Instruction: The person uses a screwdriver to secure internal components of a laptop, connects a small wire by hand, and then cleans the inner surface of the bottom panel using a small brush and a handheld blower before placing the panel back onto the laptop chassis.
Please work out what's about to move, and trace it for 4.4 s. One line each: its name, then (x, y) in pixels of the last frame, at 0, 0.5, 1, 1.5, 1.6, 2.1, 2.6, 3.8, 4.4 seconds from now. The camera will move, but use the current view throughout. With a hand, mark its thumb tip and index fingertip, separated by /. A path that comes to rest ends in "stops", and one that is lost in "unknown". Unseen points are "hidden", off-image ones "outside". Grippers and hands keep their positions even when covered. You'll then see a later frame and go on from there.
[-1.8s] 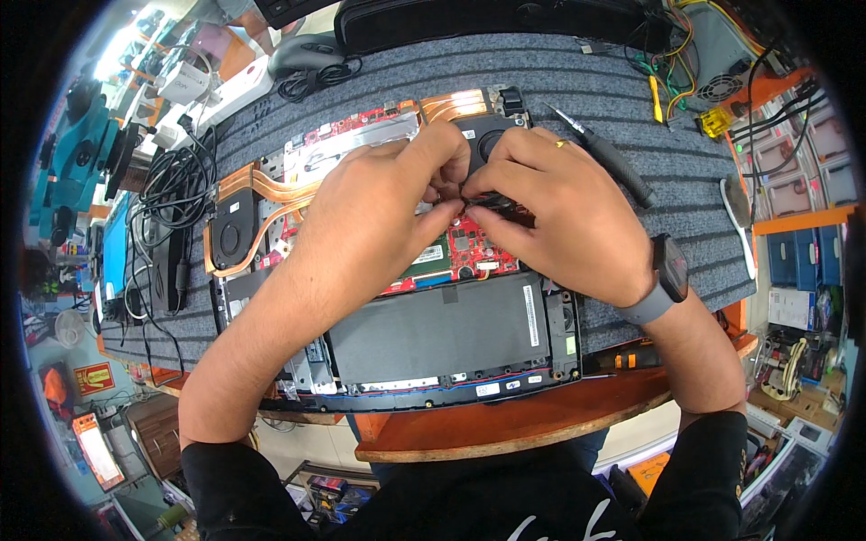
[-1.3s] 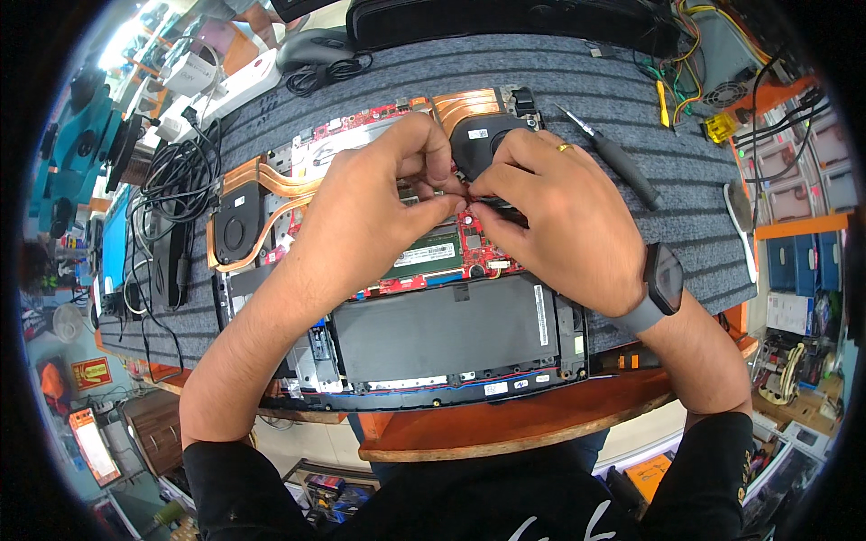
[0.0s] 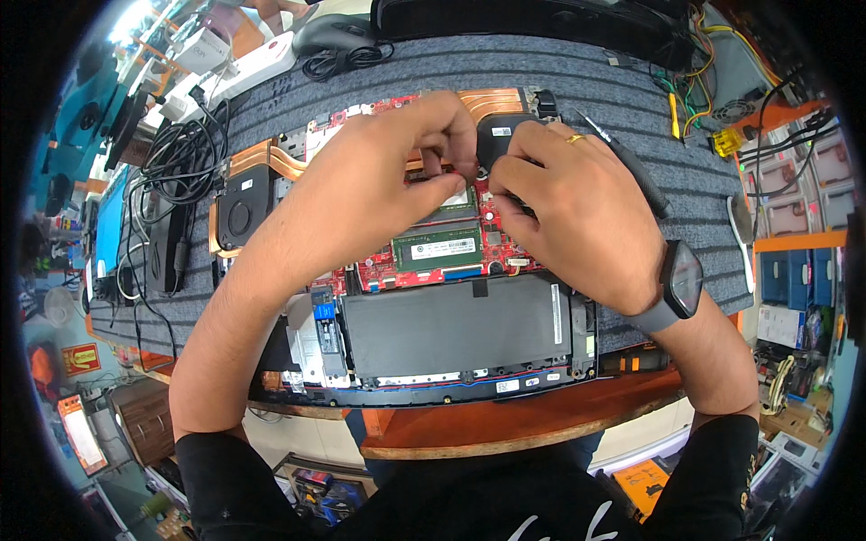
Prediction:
small fan wire with connector: (484, 183) (494, 197) stops
left hand: (457, 189)/(453, 160) (438, 218)/(462, 198) (239, 166)/(247, 127) (174, 206)/(170, 168) (176, 211)/(171, 172) (178, 221)/(172, 171) (174, 215)/(173, 173) (208, 232)/(211, 251) (208, 234)/(211, 251)

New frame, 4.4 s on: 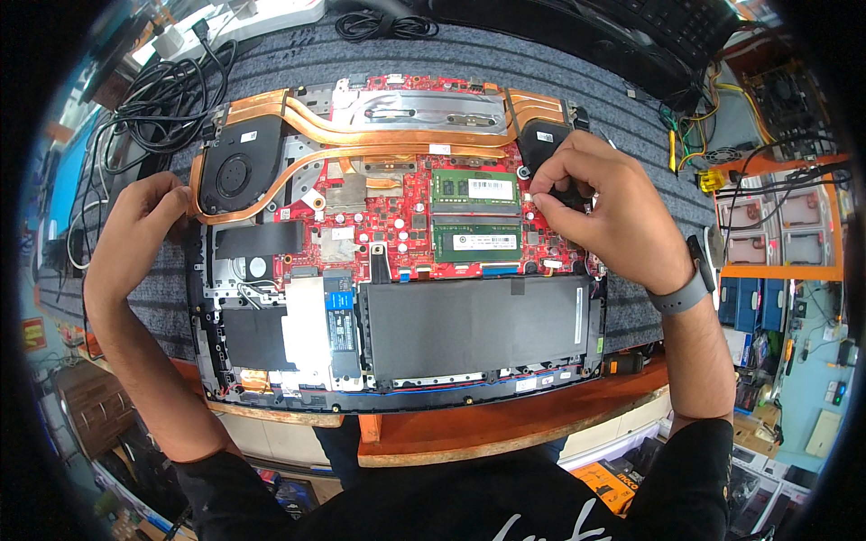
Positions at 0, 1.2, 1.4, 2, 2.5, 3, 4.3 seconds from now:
small fan wire with connector: (530, 196) (547, 200) (543, 199) (543, 199) hidden hidden hidden
left hand: (184, 193)/(182, 215) (182, 171)/(174, 207) (185, 172)/(179, 212) (185, 179)/(175, 230) unknown
right hand: (551, 203)/(557, 193) (577, 217)/(575, 198) (612, 179)/(622, 194) (617, 181)/(617, 206) (641, 160)/(631, 183) (633, 154)/(614, 167) (640, 152)/(624, 174)

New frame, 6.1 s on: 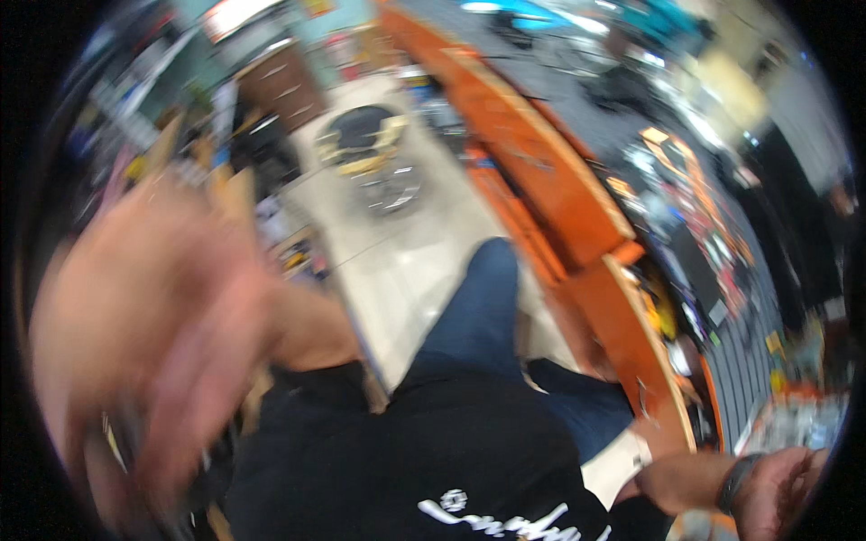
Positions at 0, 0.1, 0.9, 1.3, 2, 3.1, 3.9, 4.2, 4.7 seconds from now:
laptop bottom panel: (146, 242) (146, 242) (146, 242) (125, 266) (95, 249) (399, 85) (423, 129) (402, 126) (394, 119)
left hand: (278, 127)/(332, 95) (443, 134)/(460, 137) (232, 282)/(233, 285) (158, 238)/(173, 215) (231, 205)/(245, 176) (475, 233)/(476, 218) (308, 193)/(317, 189) (295, 186)/(297, 187) (288, 191)/(298, 188)

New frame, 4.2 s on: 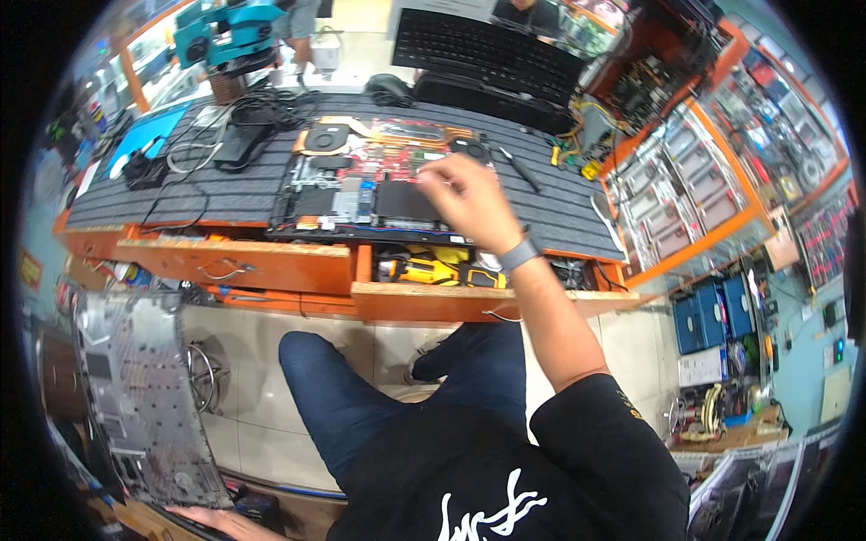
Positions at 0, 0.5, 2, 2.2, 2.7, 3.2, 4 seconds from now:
laptop bottom panel: (142, 399) (137, 402) (169, 389) (164, 384) (156, 393) stops
white cleaning brush: (605, 220) hidden (153, 377) (152, 379) (122, 383) (146, 348) (148, 346)
left hand: (161, 495)/(162, 488) (164, 502)/(163, 487) (182, 520)/(171, 498) (181, 518)/(170, 495) (182, 516)/(170, 492) (181, 526)/(168, 501) (181, 526)/(169, 502)
right hand: (430, 181)/(430, 177) (609, 233)/(608, 209) (187, 293)/(183, 292) (186, 295)/(184, 296) (177, 325)/(165, 314) (199, 293)/(193, 296) (186, 269)/(181, 266)

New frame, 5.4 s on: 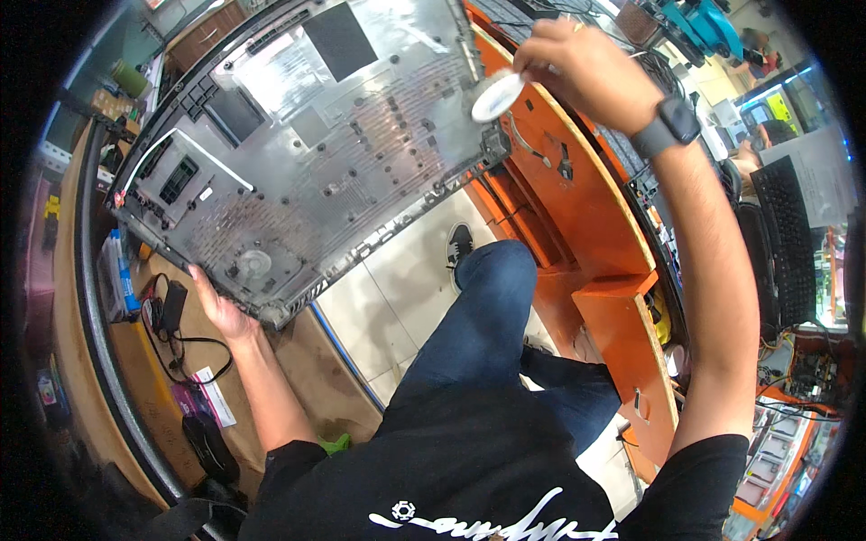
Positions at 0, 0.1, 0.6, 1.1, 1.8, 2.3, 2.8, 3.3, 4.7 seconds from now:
laptop bottom panel: (304, 149) (302, 148) (287, 156) (284, 155) (246, 156) (252, 141) (269, 136) (251, 150) (204, 162)
white cleaning brush: (505, 91) (488, 121) (448, 159) (338, 230) (343, 244) (313, 268) (380, 180) (358, 226) (341, 231)
left hand: (190, 272)/(204, 238) (191, 271)/(204, 237) (211, 274)/(225, 237) (226, 254)/(244, 214) (200, 253)/(223, 210) (191, 252)/(207, 203) (205, 252)/(224, 197) (222, 228)/(229, 196) (208, 220)/(193, 198)
right hand: (534, 78)/(533, 69) (524, 100)/(521, 88) (465, 172)/(465, 169) (379, 238)/(352, 218) (378, 257)/(351, 241) (356, 271)/(335, 255) (353, 217)/(356, 206) (378, 235)/(367, 206) (375, 226)/(361, 213)

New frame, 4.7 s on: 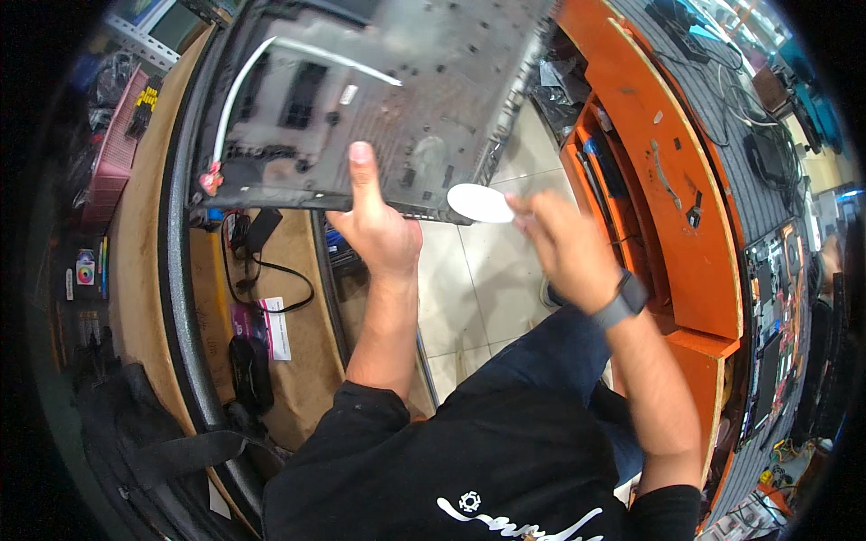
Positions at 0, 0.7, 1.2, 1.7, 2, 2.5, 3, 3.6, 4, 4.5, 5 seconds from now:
laptop bottom panel: (372, 88) (352, 88) (365, 87) (373, 72) (376, 69) (373, 72) (372, 119) (370, 117) (389, 131) (356, 151) (506, 91)
white cleaning brush: (492, 207) (509, 209) (522, 213) (505, 206) (493, 186) (527, 165) (733, 329) (744, 472) stops
left hand: (364, 149)/(345, 122) (339, 145)/(329, 123) (350, 143)/(343, 124) (360, 133)/(352, 112) (357, 126)/(355, 111) (343, 129)/(344, 125) (327, 142)/(339, 168) (327, 145)/(336, 163) (345, 172)/(353, 171) (336, 170)/(347, 186) (445, 118)/(436, 128)
right hand: (528, 213)/(518, 196) (534, 235)/(528, 215) (541, 249)/(536, 229) (535, 222)/(531, 205) (526, 210)/(510, 191) (548, 182)/(540, 173) (744, 363)/(739, 337) (750, 475)/(757, 470) (785, 304)/(796, 285) (696, 375)/(707, 349) (633, 487)/(636, 482)

